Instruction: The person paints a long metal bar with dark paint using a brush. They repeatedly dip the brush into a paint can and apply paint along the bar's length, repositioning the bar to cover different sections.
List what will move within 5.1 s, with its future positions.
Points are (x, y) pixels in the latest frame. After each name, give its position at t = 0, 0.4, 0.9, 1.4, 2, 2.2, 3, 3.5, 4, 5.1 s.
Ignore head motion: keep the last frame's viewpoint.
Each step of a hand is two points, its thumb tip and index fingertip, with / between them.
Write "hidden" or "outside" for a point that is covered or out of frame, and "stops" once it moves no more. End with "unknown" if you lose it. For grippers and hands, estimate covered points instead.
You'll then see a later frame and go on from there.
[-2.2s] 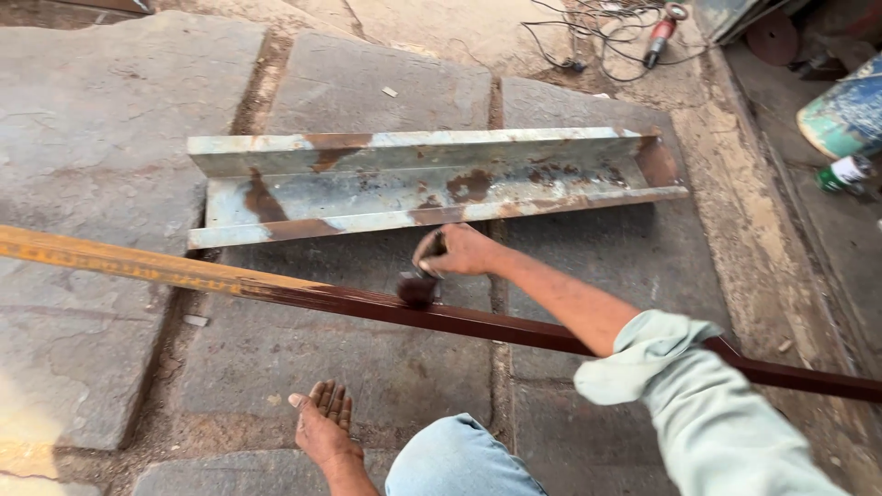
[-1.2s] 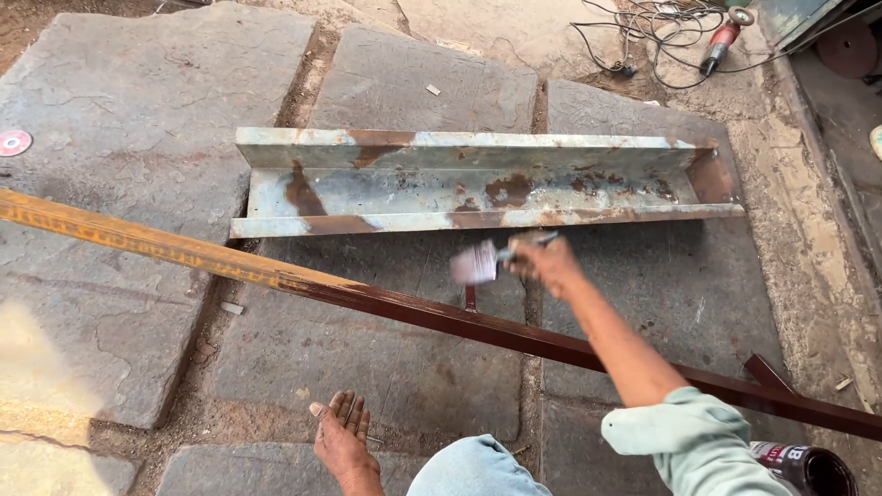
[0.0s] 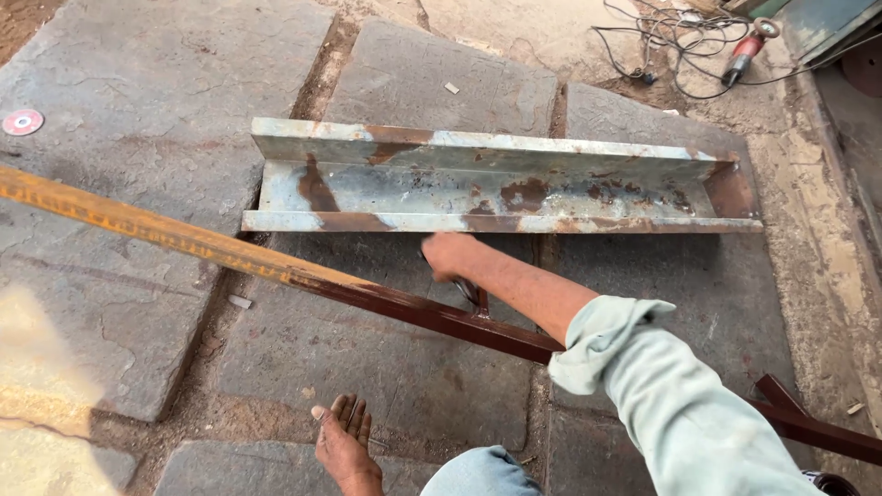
paintbrush: (455, 278) (459, 269) (469, 273) (493, 307) (527, 279) (532, 282) (747, 409) (606, 355) outside outside
long square metal bar: (369, 296) (369, 296) (369, 296) (369, 296) (389, 295) (371, 294) (372, 296) (491, 332) (539, 346) (534, 341)
left hand: (314, 406)/(341, 400) (326, 392)/(352, 391) (320, 399)/(346, 394) (317, 354)/(342, 354) (442, 291)/(439, 303) (441, 326)/(413, 333) (381, 316)/(357, 333) (470, 297)/(433, 313) (494, 293)/(450, 304) (489, 293)/(441, 300)
right hand: (443, 268)/(442, 255) (445, 270)/(448, 256) (457, 264)/(459, 251) (509, 294)/(504, 286) (521, 258)/(521, 272) (531, 264)/(523, 279) (762, 381)/(755, 386) (620, 360)/(619, 346) outside outside

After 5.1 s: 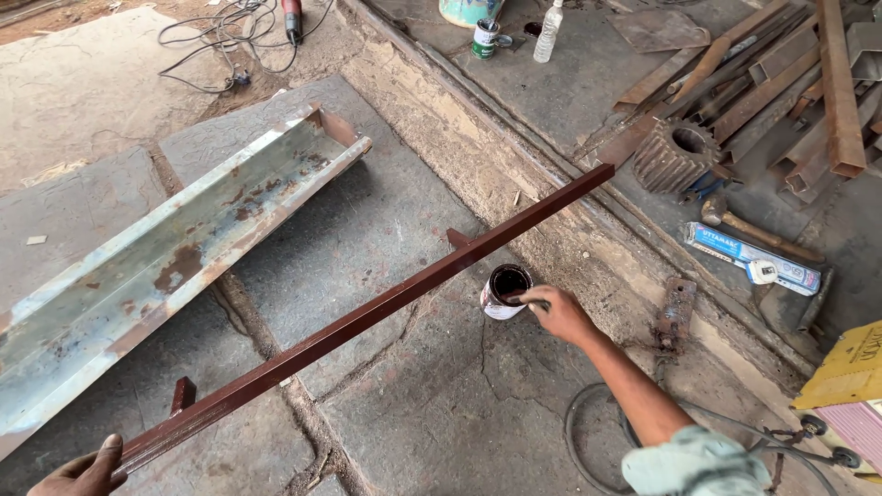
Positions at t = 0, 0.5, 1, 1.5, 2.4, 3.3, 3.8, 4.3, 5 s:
paintbrush: (524, 299) (551, 294) (538, 308) (224, 351) (67, 443) (35, 464) outside outside outside
long square metal bar: (276, 369) (266, 376) (183, 426) outside outside stops
left hand: (125, 412)/(109, 448) (108, 424)/(83, 462) (67, 459)/(72, 485) outside outside outside unknown
right hand: (528, 305)/(521, 298) (569, 283)/(566, 279) (548, 325)/(543, 313) (246, 344)/(233, 338) (17, 450)/(54, 419) outside/(42, 438) outside outside outside

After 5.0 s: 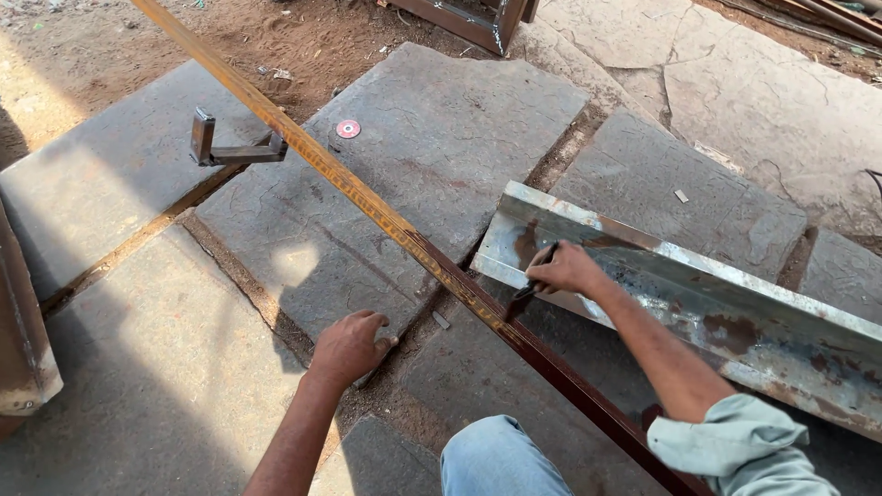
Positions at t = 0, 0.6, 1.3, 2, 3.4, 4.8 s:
paintbrush: (531, 287) (420, 251) (427, 270) (446, 293) (488, 313) (446, 258)
left hand: (392, 343)/(386, 321) (402, 327)/(392, 304) (402, 311)/(387, 298) (389, 296)/(385, 291) (396, 277)/(399, 272) (376, 493)/(373, 481)
right hand: (518, 271)/(520, 276) (421, 255)/(417, 249) (429, 291)/(434, 295) (445, 317)/(451, 311) (506, 338)/(511, 342) (461, 264)/(447, 264)

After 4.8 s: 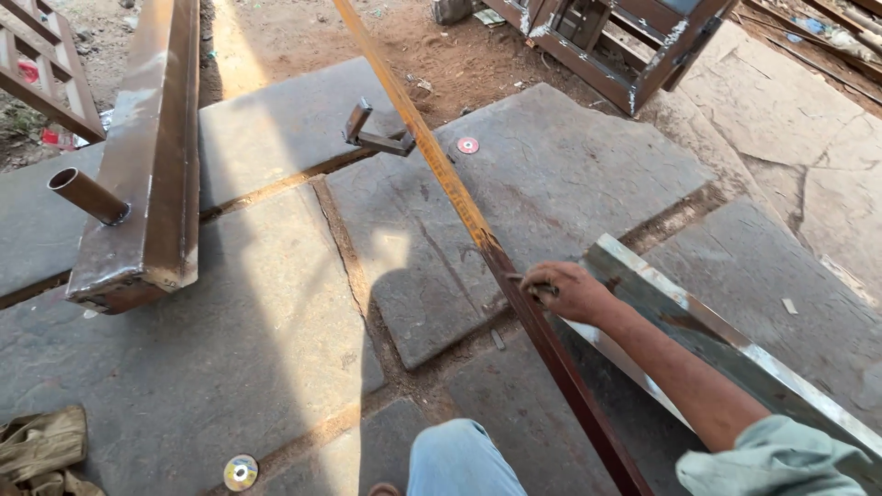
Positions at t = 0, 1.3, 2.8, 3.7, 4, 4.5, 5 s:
paintbrush: (526, 282) hidden (472, 178) (435, 173) (484, 252) (419, 137) (464, 246)
left hand: (391, 470)/(391, 459) (361, 361)/(351, 368) (428, 197)/(432, 196) (405, 190)/(411, 187) (395, 182)/(400, 180) (379, 179)/(383, 174) (388, 172)/(392, 169)
right hand: (538, 292)/(526, 288) (469, 288)/(469, 286) (471, 174)/(474, 169) (443, 192)/(442, 194) (461, 284)/(467, 285) (393, 162)/(401, 168) (460, 269)/(462, 268)

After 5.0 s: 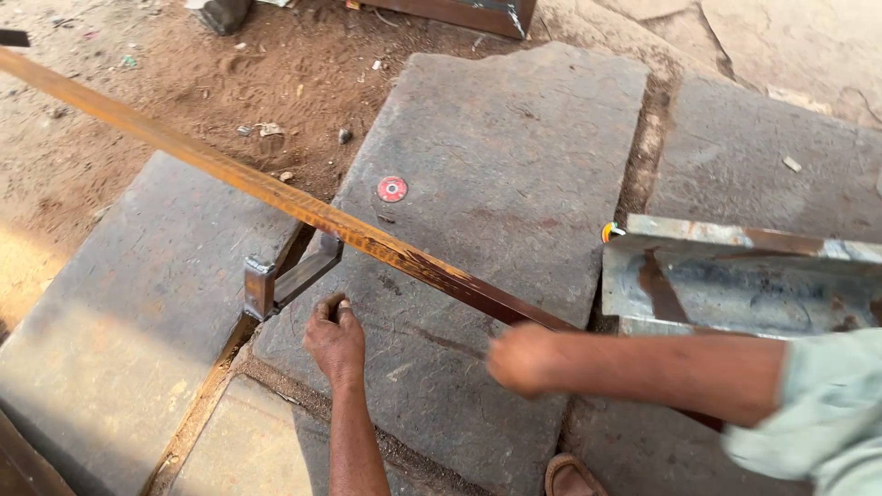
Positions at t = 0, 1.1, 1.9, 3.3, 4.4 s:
paintbrush: (496, 335) (364, 245) (798, 455) outside outside
left hand: (340, 306)/(339, 297) (324, 306)/(318, 307) (765, 297)/(764, 282) outside outside
right hand: (516, 369)/(514, 363) (384, 260)/(382, 258) (809, 488)/(792, 448) outside outside

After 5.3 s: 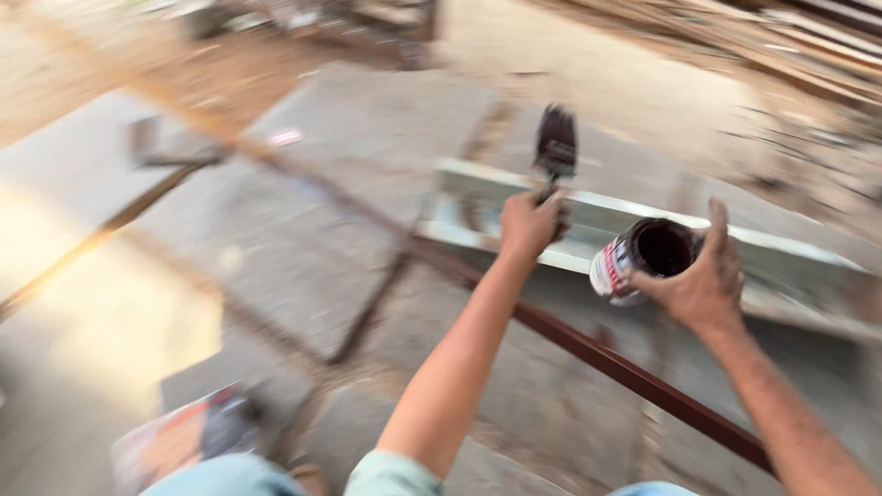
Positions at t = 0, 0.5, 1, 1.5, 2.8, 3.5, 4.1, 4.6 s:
paintbrush: (554, 163) (233, 93) (138, 202) (168, 221) (200, 183) (210, 228) (204, 207) (203, 206)
open can of dark paint: (642, 260) (314, 173) (203, 212) (204, 234) stops
left hand: (561, 194)/(565, 204) (245, 117)/(256, 131) (152, 221)/(167, 226) (171, 240)/(190, 238) (160, 249)/(153, 244) (167, 242)/(187, 260) (157, 234)/(183, 252) (157, 233)/(184, 252)
right hand: (625, 283)/(719, 203) (321, 206)/(318, 114) (225, 235)/(190, 177) (223, 261)/(205, 195) (204, 185)/(203, 177) (202, 237)/(208, 224) (202, 212)/(203, 206) (215, 213)/(203, 212)

